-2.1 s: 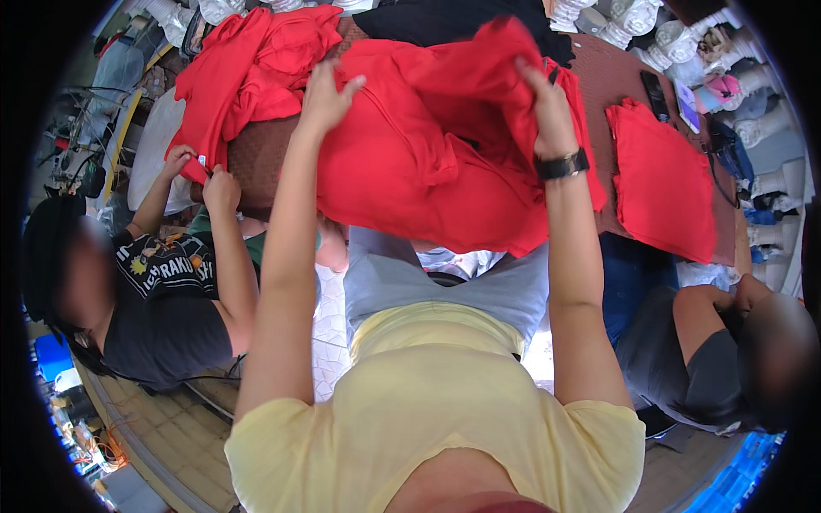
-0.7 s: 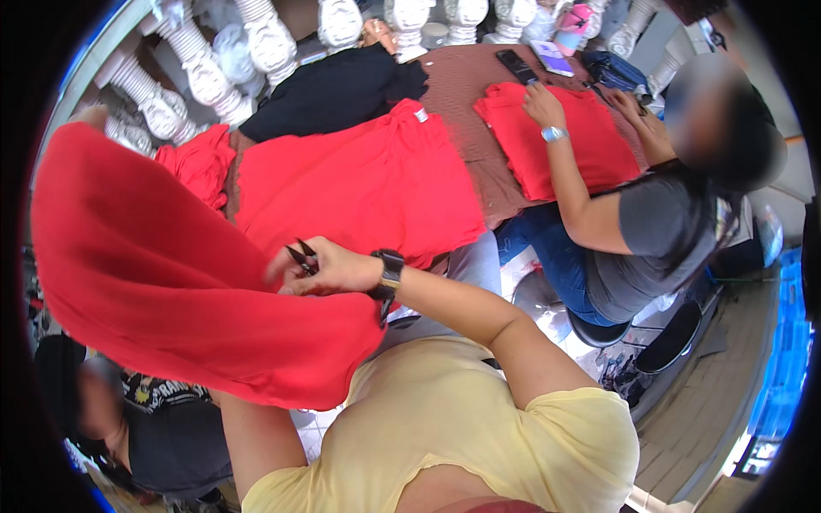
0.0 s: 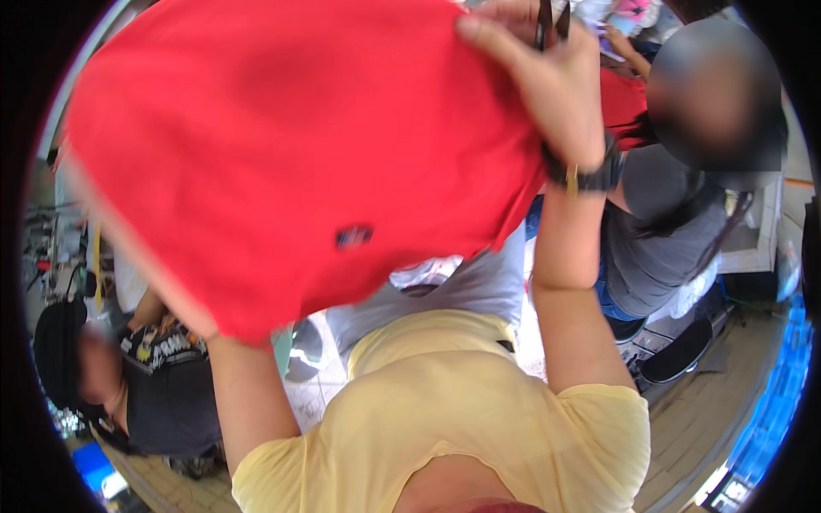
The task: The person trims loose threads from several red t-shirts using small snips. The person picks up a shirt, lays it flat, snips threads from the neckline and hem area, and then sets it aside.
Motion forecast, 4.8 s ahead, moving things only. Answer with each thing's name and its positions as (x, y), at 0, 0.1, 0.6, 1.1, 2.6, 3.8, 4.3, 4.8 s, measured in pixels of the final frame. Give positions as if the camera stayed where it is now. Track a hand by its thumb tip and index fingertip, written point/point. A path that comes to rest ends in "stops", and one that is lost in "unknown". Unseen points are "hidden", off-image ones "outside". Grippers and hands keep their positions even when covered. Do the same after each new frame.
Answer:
red t-shirt with black patch: (308, 147) (337, 141) (363, 168) (354, 164) (373, 168) stops
small black thread snips: (552, 26) (518, 60) (418, 178) (372, 190) (432, 155) (423, 201) (430, 176) (418, 172)
left hand: (202, 78)/(197, 79) (214, 63)/(208, 64) (313, 202)/(309, 187) (318, 206)/(309, 194) (372, 177)/(378, 180) (394, 217)/(385, 210) (390, 185)/(386, 182) (394, 189)/(389, 181)
right hand: (469, 32)/(482, 18) (450, 6)/outside (393, 195)/(400, 189) (336, 203)/(341, 187) (403, 153)/(405, 158) (420, 179)/(416, 211) (405, 180)/(407, 167) (397, 172)/(399, 170)

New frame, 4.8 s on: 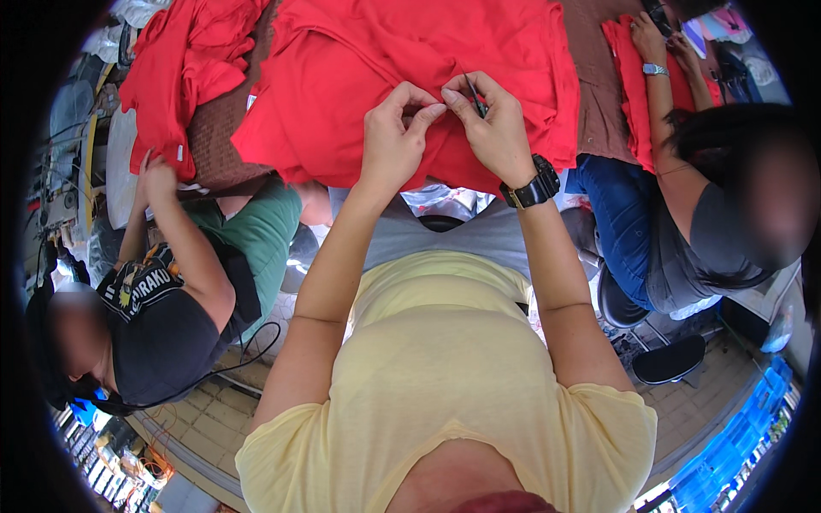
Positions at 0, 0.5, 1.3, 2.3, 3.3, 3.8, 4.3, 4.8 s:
red t-shirt with black patch: (423, 77) (424, 73) (423, 79) (421, 48) (411, 41) (420, 56) stops
small black thread snips: (476, 99) (451, 138) (462, 141) (513, 47) (493, 15) (572, 76) (569, 113) (588, 91)
left hand: (440, 112)/(434, 101) (426, 101)/(426, 103) (445, 123)/(445, 119) (438, 91)/(425, 71) (405, 50)/(383, 16) (314, 41)/outside (298, 54)/(273, 9) (277, 69)/(262, 27)
right hand: (449, 94)/(451, 90) (457, 115)/(440, 154) (455, 108)/(453, 143) (460, 42)/(475, 47) (451, 11)/outside (526, 78)/(546, 57) (536, 113)/(552, 92) (558, 75)/(561, 79)

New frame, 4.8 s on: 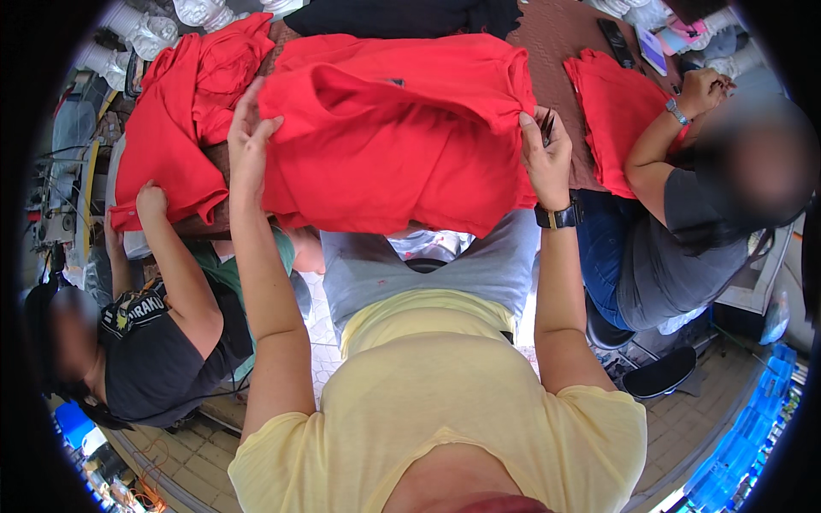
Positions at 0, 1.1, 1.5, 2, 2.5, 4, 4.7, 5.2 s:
red t-shirt with black patch: (398, 109) (419, 98) (418, 100) (395, 112) (372, 100) (392, 153) (428, 145) (391, 146)
small black thread snips: (546, 128) (508, 115) (508, 98) (514, 95) (493, 51) (538, 196) (539, 135) (496, 125)
left hand: (278, 120)/(265, 80) (436, 109)/(419, 45) (404, 101)/(378, 44) (337, 96)/(321, 55) (249, 103)/(237, 91) (247, 162)/(235, 149) (427, 98)/(446, 97) (442, 145)/(417, 123)
right hand: (518, 118)/(522, 121) (464, 108)/(483, 100) (479, 88)/(479, 83) (474, 97)/(489, 82) (457, 48)/(473, 41) (507, 196)/(511, 187) (515, 125)/(524, 118) (489, 125)/(491, 111)

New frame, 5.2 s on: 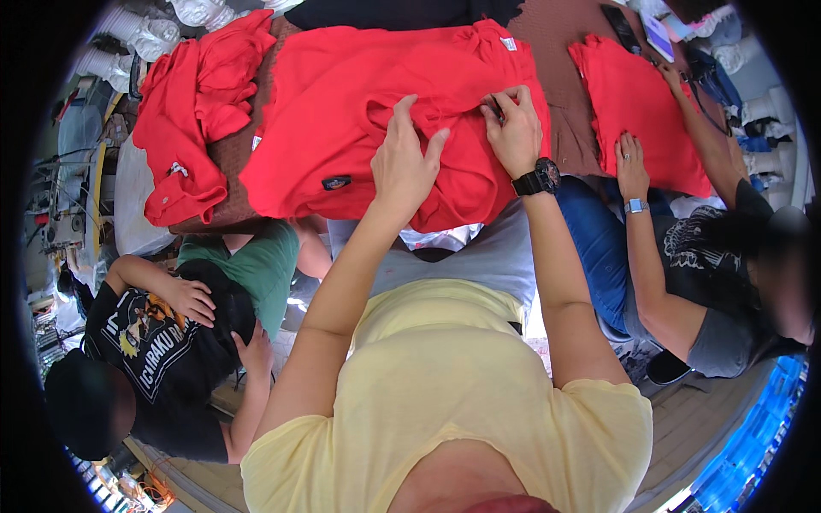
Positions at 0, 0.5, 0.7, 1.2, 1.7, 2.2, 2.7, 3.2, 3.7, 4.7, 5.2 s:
red t-shirt with black patch: (391, 135) (400, 131) (392, 135) (405, 136) (399, 131) (397, 128) (394, 124) (398, 124) (394, 123) (402, 124) (403, 121)
small black thread snips: (496, 110) (531, 132) (494, 142) (491, 143) (466, 153) (475, 171) (472, 159) (470, 146) (471, 170) (481, 172) (480, 156)
left hand: (440, 131)/(414, 111) (444, 155)/(427, 125) (456, 138)/(445, 124) (411, 134)/(380, 111) (438, 148)/(431, 123) (435, 150)/(436, 138) (429, 143)/(429, 137) (433, 172)/(431, 163) (442, 147)/(441, 136) (393, 165)/(387, 146) (438, 143)/(432, 140)
right hand: (490, 110)/(491, 96) (507, 121)/(509, 104) (473, 135)/(472, 122) (463, 149)/(466, 130) (452, 153)/(459, 142) (447, 167)/(454, 162) (439, 162)/(445, 159) (446, 139)/(440, 147) (446, 162)/(443, 179) (452, 174)/(452, 176) (472, 151)/(454, 156)

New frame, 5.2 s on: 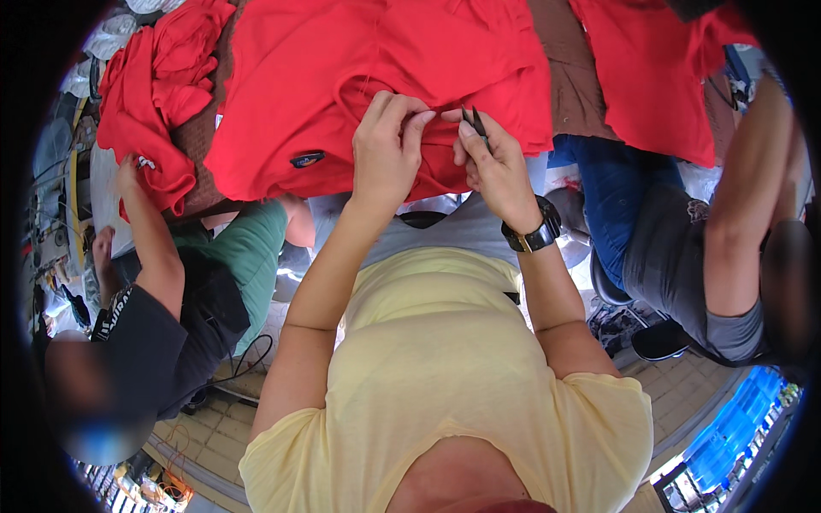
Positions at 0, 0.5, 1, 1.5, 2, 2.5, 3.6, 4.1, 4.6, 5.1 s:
small black thread snips: (476, 128) (441, 132) (459, 135) (475, 102) (478, 105) (475, 107) (430, 136) (437, 142) (466, 114) (461, 126)
left hand: (427, 114)/(420, 111) (419, 117)/(415, 115) (417, 158)/(410, 152) (421, 101)/(410, 90) (416, 105)/(412, 93) (423, 109)/(422, 108) (404, 120)/(402, 124) (406, 119)/(402, 118) (419, 113)/(408, 102) (405, 106)/(407, 104)
right hand: (467, 123)/(446, 127) (440, 104)/(430, 142) (448, 104)/(451, 143) (437, 108)/(455, 71) (442, 111)/(460, 71) (440, 110)/(460, 67) (425, 108)/(420, 147) (426, 109)/(428, 148) (427, 111)/(430, 115) (434, 116)/(441, 127)

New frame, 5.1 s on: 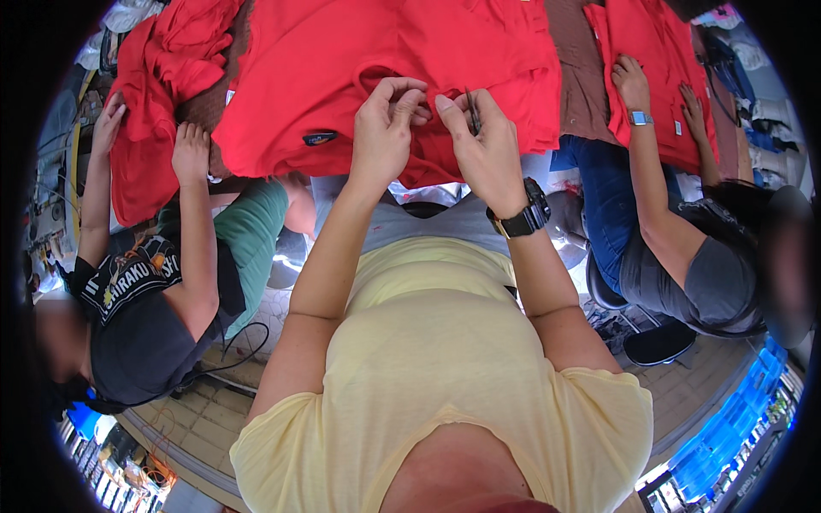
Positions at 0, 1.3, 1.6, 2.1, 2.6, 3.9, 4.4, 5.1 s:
small black thread snips: (473, 114) (446, 118) (458, 122) (472, 87) (442, 112) (500, 106) (486, 84) (495, 88)
left hand: (420, 93)/(422, 91) (427, 97)/(429, 102) (420, 92)/(418, 93) (419, 93)/(419, 91) (420, 93)/(421, 94) (415, 173)/(411, 165) (413, 90)/(404, 83) (438, 67)/(435, 68)
right hand: (449, 103)/(454, 115) (443, 86)/(437, 125) (454, 90)/(447, 128) (447, 87)/(445, 100) (448, 92)/(444, 123) (467, 106)/(473, 99) (454, 81)/(472, 67) (464, 77)/(466, 80)

